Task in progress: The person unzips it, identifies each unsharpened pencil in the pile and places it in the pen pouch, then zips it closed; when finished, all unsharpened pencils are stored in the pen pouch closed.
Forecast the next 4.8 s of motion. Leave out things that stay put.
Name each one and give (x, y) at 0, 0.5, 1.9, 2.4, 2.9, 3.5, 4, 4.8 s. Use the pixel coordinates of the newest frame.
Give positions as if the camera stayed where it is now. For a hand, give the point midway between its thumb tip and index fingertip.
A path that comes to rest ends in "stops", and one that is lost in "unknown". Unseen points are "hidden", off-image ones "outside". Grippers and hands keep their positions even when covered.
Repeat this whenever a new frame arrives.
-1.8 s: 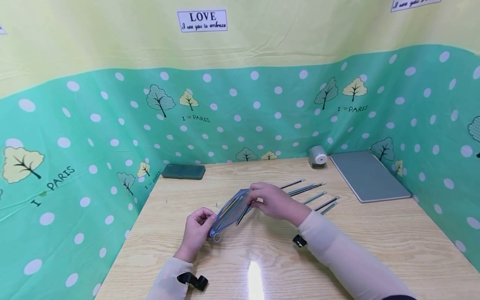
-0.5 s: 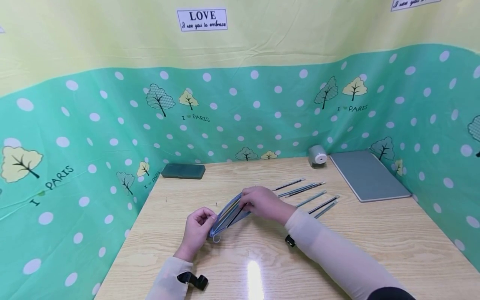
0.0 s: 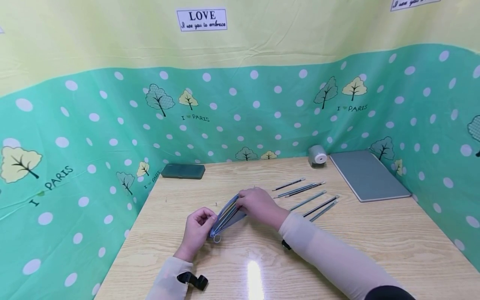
right hand: (235, 212) (236, 211) (260, 212) (282, 211) (301, 206) (315, 205) (318, 209) (320, 218)

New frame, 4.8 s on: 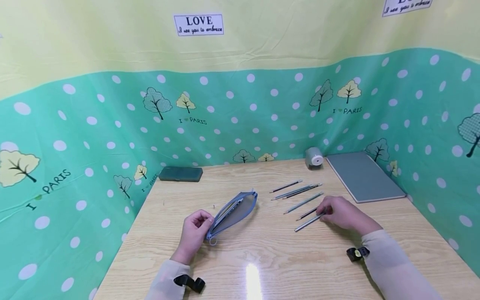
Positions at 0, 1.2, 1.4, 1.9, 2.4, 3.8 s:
blue unsharpened pencil: (315, 219) (314, 222) (313, 220) (307, 215) (300, 209) (261, 204)
right hand: (317, 219) (319, 220) (318, 218) (313, 214) (305, 209) (269, 202)

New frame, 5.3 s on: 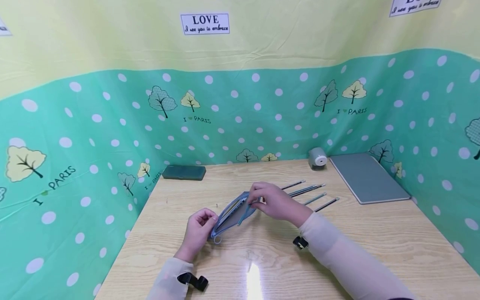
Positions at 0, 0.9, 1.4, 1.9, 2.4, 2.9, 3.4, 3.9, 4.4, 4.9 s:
blue unsharpened pencil: (246, 211) (237, 217) (239, 217) (233, 217) (232, 216) (230, 214) (232, 214) (236, 215) (237, 219) hidden
right hand: (247, 208) (238, 215) (239, 216) (237, 214) (236, 214) (237, 214) (241, 211) (258, 200) (260, 207) (261, 203)

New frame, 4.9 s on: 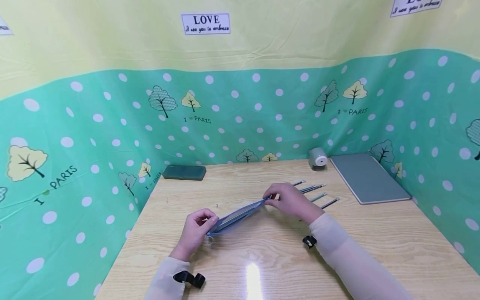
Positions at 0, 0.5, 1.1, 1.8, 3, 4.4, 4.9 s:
blue mesh pen pouch: (239, 217) (241, 212) (242, 210) (243, 206) (244, 203) (249, 200) (248, 200)
left hand: (213, 220) (207, 218) (212, 223) (212, 219) (229, 217) (242, 212) (240, 213)
right hand: (261, 203) (265, 197) (266, 195) (268, 195) (255, 204) (249, 220) (251, 214)

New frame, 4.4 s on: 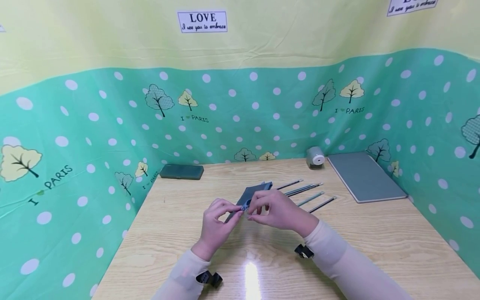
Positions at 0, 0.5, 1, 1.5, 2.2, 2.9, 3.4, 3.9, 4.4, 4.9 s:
blue mesh pen pouch: (246, 199) (246, 199) (243, 203) (239, 204) (240, 201) (241, 202) (242, 204) (241, 206) (239, 207) (240, 212)
left hand: (239, 212) (237, 212) (231, 210) (207, 199) (202, 198) (203, 198) (204, 201) (203, 204) (203, 210) (203, 219)
right hand: (246, 219) (248, 213) (251, 207) (260, 199) (276, 192) (284, 196) (281, 198) (274, 199) (271, 205) (271, 223)

